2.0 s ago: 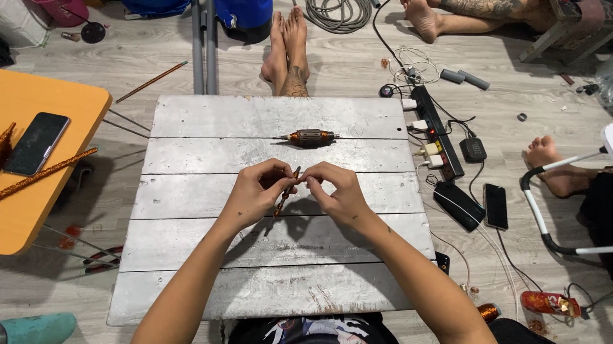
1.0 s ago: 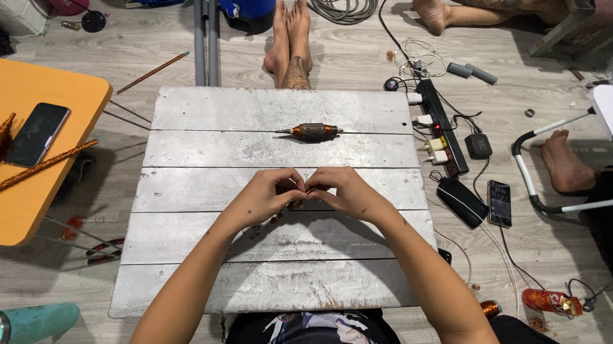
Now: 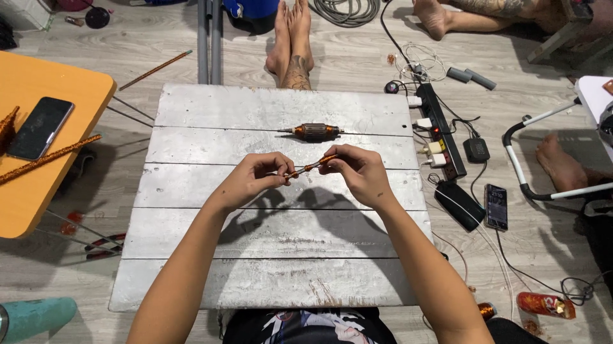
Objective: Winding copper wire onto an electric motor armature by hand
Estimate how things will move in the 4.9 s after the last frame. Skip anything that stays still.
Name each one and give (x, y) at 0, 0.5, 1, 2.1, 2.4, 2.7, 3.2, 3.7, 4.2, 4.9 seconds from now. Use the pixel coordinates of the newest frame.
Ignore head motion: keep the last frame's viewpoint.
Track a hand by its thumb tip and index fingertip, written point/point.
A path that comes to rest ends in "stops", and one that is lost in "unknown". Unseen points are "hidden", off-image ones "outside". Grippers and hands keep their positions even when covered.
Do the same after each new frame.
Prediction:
thin metal rod wound with copper wire: (306, 168) (305, 158) (305, 146) (317, 139) (318, 141) (319, 143) (325, 148) (324, 149) (325, 147) (312, 147)
left hand: (286, 179)/(279, 179) (271, 163)/(261, 169) (271, 157)/(254, 167) (341, 208)/(334, 219) (327, 215)/(318, 215) (294, 158)/(295, 150) (322, 148)/(317, 122) (320, 146)/(327, 138) (326, 144)/(336, 135) (359, 167)/(369, 162)
right hand: (329, 160)/(324, 155) (339, 150)/(334, 145) (348, 145)/(345, 139) (357, 143)/(355, 137) (357, 146)/(356, 136) (358, 143)/(355, 137) (349, 149)/(348, 143) (340, 153)/(341, 146) (341, 152)/(340, 146) (338, 158)/(339, 155)

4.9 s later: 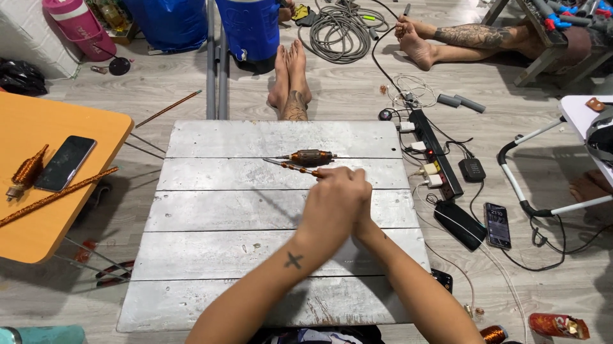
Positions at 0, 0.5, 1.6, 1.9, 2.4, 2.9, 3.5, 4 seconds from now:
thin metal rod wound with copper wire: (301, 169) (301, 168) (271, 161) (244, 154) (246, 155) (260, 169) (258, 170) (258, 180)
left hand: (345, 185)/(353, 181) (330, 189)/(340, 189) (281, 154)/(279, 159) (251, 150)/(256, 145) (255, 147)/(261, 153) (271, 164)/(275, 166) (269, 162)/(272, 173) (271, 162)/(274, 176)
right hand: (325, 178)/(326, 176) (337, 173)/(340, 166) (312, 182)/(307, 173) (309, 185)/(301, 182) (308, 185)/(302, 185) (306, 195)/(297, 174) (300, 193)/(303, 173) (294, 194)/(299, 177)

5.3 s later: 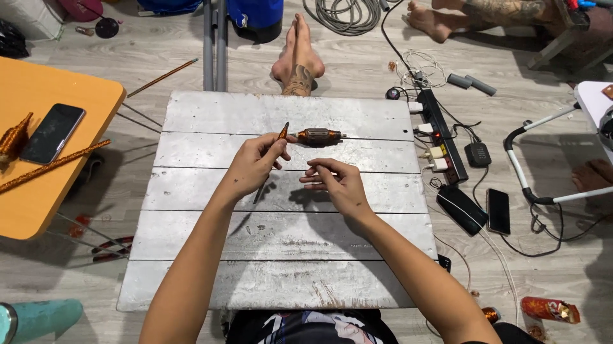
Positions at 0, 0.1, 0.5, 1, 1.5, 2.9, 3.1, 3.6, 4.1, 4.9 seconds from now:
thin metal rod wound with copper wire: (272, 161) (272, 159) (271, 166) (264, 158) (258, 154) (263, 159) (264, 159) (253, 155) (240, 153) (229, 127)
left hand: (285, 141)/(286, 160) (283, 142)/(285, 161) (285, 145)/(284, 165) (282, 143)/(279, 158) (278, 133)/(275, 152) (280, 143)/(279, 158) (281, 142)/(280, 157) (267, 134)/(271, 153) (255, 136)/(256, 157) (245, 116)/(243, 141)
right hand: (319, 166)/(307, 163) (317, 166)/(306, 163) (315, 176)/(306, 168) (315, 183)/(310, 176) (318, 180)/(315, 170) (328, 161)/(330, 167) (336, 157)/(333, 152) (328, 175)/(320, 169) (313, 199)/(319, 206) (316, 193)/(321, 206)

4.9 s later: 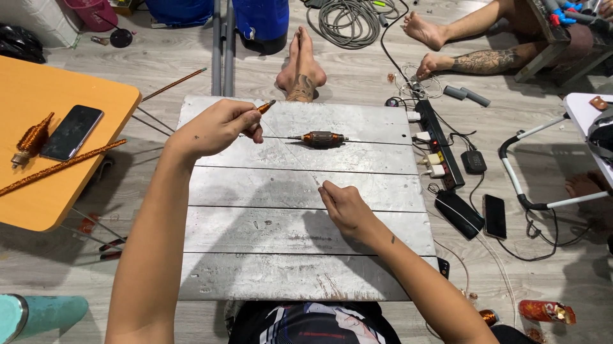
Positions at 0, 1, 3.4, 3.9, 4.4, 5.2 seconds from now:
thin metal rod wound with copper wire: (244, 122) (285, 165) (291, 177) (288, 172) stops
left hand: (259, 112)/(257, 136) (293, 160)/(301, 169) (301, 174)/(296, 186) (299, 167)/(296, 179) (301, 171)/(298, 183) (295, 171)/(295, 178)
right hand: (322, 189)/(326, 201) (308, 174)/(310, 176) unknown

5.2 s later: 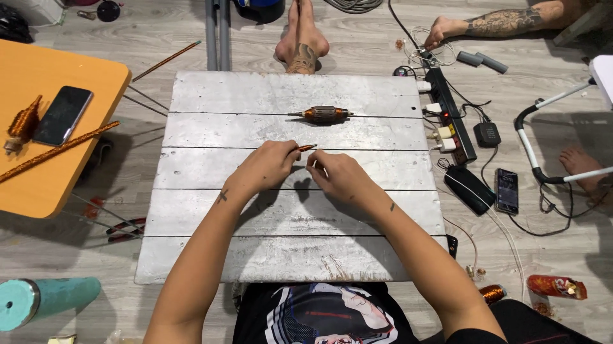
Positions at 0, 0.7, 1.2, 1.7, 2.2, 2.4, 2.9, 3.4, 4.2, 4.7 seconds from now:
thin metal rod wound with copper wire: (287, 155) (290, 157) (296, 170) (293, 157) (297, 172) (297, 165) (295, 153) (296, 172) (299, 166) (297, 167)
left hand: (294, 153)/(295, 161) (298, 157)/(298, 167) (303, 170)/(304, 179) (296, 156)/(296, 169) (307, 173)/(312, 178) (303, 164)/(304, 173) (298, 155)/(300, 165) (309, 175)/(312, 180) (304, 167)/(306, 176) (304, 170)/(306, 177)
right hand: (311, 172)/(310, 166) (317, 165)/(316, 164) (319, 163)/(318, 159) (316, 165)/(316, 163) (323, 157)/(321, 152) (320, 160)/(318, 156) stops

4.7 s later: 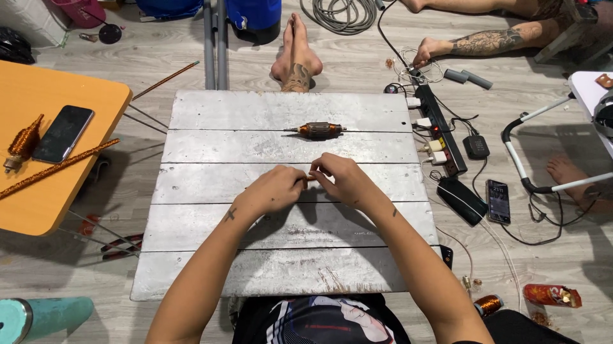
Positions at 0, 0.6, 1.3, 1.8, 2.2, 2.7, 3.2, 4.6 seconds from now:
thin metal rod wound with copper wire: (292, 181) (292, 172) (288, 169) (293, 180) (290, 185) (291, 172) (275, 157) (272, 152)
left hand: (299, 183)/(302, 190) (296, 173)/(295, 188) (293, 170)/(296, 181) (300, 180)/(301, 193) (302, 186)/(301, 195) (307, 166)/(305, 177) (292, 143)/(292, 159) (284, 136)/(282, 160)
right hand: (314, 173)/(315, 170) (315, 174)/(313, 171) (311, 183)/(312, 179) (317, 176)/(314, 172) (319, 170)/(319, 168) (317, 176)/(312, 173) (334, 151)/(326, 127) (322, 153)/(319, 153)

